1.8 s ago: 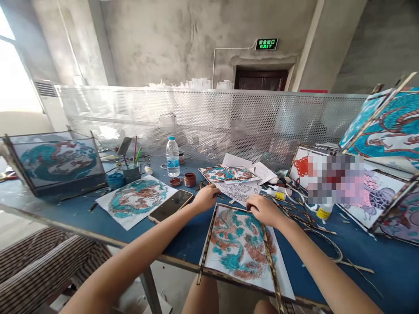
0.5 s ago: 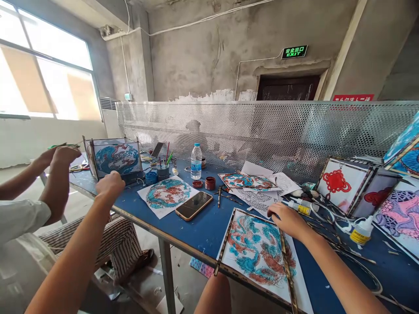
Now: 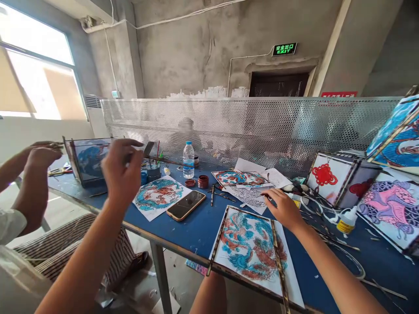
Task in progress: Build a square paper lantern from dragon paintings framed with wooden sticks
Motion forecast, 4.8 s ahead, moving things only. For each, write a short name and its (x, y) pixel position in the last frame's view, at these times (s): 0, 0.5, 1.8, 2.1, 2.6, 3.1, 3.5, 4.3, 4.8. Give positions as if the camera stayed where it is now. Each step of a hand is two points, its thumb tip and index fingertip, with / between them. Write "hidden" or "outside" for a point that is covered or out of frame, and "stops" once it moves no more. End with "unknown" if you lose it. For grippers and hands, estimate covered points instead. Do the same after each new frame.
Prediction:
short wooden stick: (132, 149) (242, 199) (250, 268) (249, 269) (244, 264) stops
left hand: (141, 152)/(142, 148) (230, 188)/(229, 187) (230, 192)/(232, 192) (236, 233)/(248, 229) (275, 313)/(287, 278) outside/(282, 283) outside/(281, 283) (255, 299)/(269, 272) (256, 297)/(267, 272)
right hand: (265, 198)/(260, 197) (265, 211)/(261, 206) (303, 285)/(285, 281) (303, 289)/(286, 288) (299, 286)/(286, 290) (307, 286)/(295, 295) (289, 277)/(286, 286) (283, 262)/(280, 272) (313, 246)/(300, 241)

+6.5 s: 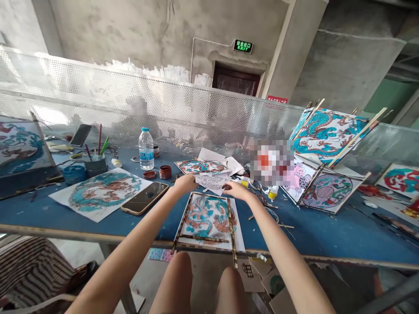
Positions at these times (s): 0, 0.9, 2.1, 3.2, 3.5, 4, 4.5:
dragon painting with stick frame: (208, 219) (209, 216) (209, 217) (210, 216) (211, 215) (211, 209) (211, 211)
left hand: (198, 185)/(194, 186) (203, 188)/(202, 182) (199, 187)/(200, 182) (199, 185)/(196, 178) (199, 190)/(198, 182) (203, 175)/(209, 175) (200, 186)/(206, 173)
right hand: (224, 194)/(222, 190) (224, 191)/(223, 190) (225, 194)/(225, 190) (228, 193)/(227, 189) (229, 191)/(228, 187) stops

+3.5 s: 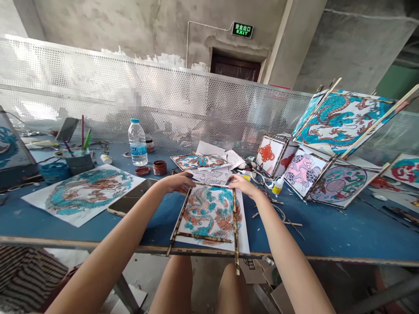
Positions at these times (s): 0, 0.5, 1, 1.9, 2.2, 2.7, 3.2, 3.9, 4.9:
left hand: (196, 187)/(196, 177) (199, 169)/(207, 169) (197, 182)/(204, 167) (199, 176)/(203, 168) (198, 174)/(203, 168) (199, 175)/(203, 169) (199, 177)/(204, 169) (200, 178)/(203, 170) (199, 174)/(202, 174)

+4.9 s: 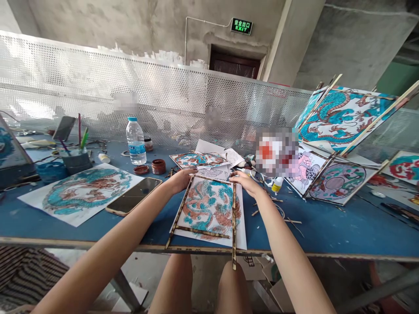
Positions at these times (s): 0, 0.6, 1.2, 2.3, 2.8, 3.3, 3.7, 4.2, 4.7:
dragon painting with stick frame: (208, 208) (207, 190) (216, 162) (213, 158) (205, 148) (200, 159) (199, 159) (199, 159) (209, 158)
short wooden stick: (202, 232) (201, 214) (210, 184) (208, 178) (209, 168) hidden hidden hidden hidden
left hand: (199, 172)/(201, 172) (189, 169)/(190, 156) (193, 165)/(192, 154) (193, 174)/(192, 169) (193, 170)/(190, 167) (195, 172)/(197, 174) (192, 182)/(193, 179) (187, 180)/(189, 175) (192, 162)/(192, 159)
right hand: (230, 179)/(231, 176) (237, 166)/(233, 175) (238, 166)/(237, 160) unknown

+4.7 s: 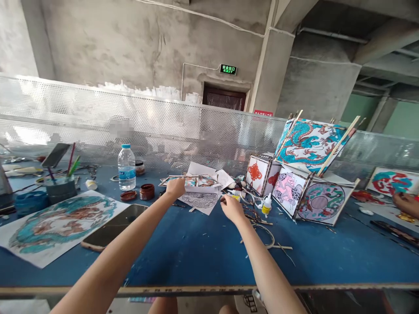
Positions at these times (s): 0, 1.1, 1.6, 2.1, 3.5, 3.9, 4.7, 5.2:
dragon painting with stick frame: (198, 182) (193, 180) (187, 178) (193, 180) (195, 173) (195, 165) (197, 189) (198, 189)
dragon painting with long-stick frame: hidden hidden (201, 185) (203, 188) (197, 185) (201, 188) (199, 221) (202, 242)
left hand: (182, 186)/(183, 184) (190, 187)/(196, 177) (189, 181)/(193, 172) (196, 184)/(200, 171) (183, 177)/(189, 166) (181, 171)/(186, 159) (170, 196)/(175, 191) (180, 195)/(183, 188)
right hand: (223, 203)/(220, 202) (209, 201)/(207, 199) (202, 184)/(205, 184) (202, 189)/(203, 190) (198, 188)/(206, 182) (212, 192)/(216, 189) (216, 216)/(218, 208) (221, 217)/(211, 213)

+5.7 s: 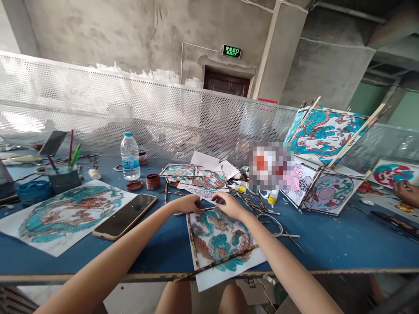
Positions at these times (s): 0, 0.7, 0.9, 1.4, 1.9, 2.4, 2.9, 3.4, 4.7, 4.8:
dragon painting with long-stick frame: (221, 242) (221, 242) (219, 240) (204, 215) (193, 210) (184, 205) (183, 205) (182, 205) (187, 204) (187, 204)
glue bottle with yellow label: (272, 198) (272, 198) (272, 198) (272, 198) (272, 198) (272, 198) (270, 194) (255, 184) (216, 196) (217, 196)
left hand: (202, 213)/(199, 212) (202, 212)/(200, 213) (202, 211)/(201, 209) (185, 198)/(188, 196) unknown
right hand: (220, 203)/(212, 200) (254, 185)/(250, 180) (250, 190)/(245, 182) (244, 194)/(241, 186) (243, 177)/(241, 178) (243, 182)/(249, 179) (269, 192)/(281, 189) (254, 186)/(254, 186) (214, 199)/(214, 190) (214, 199)/(214, 191)

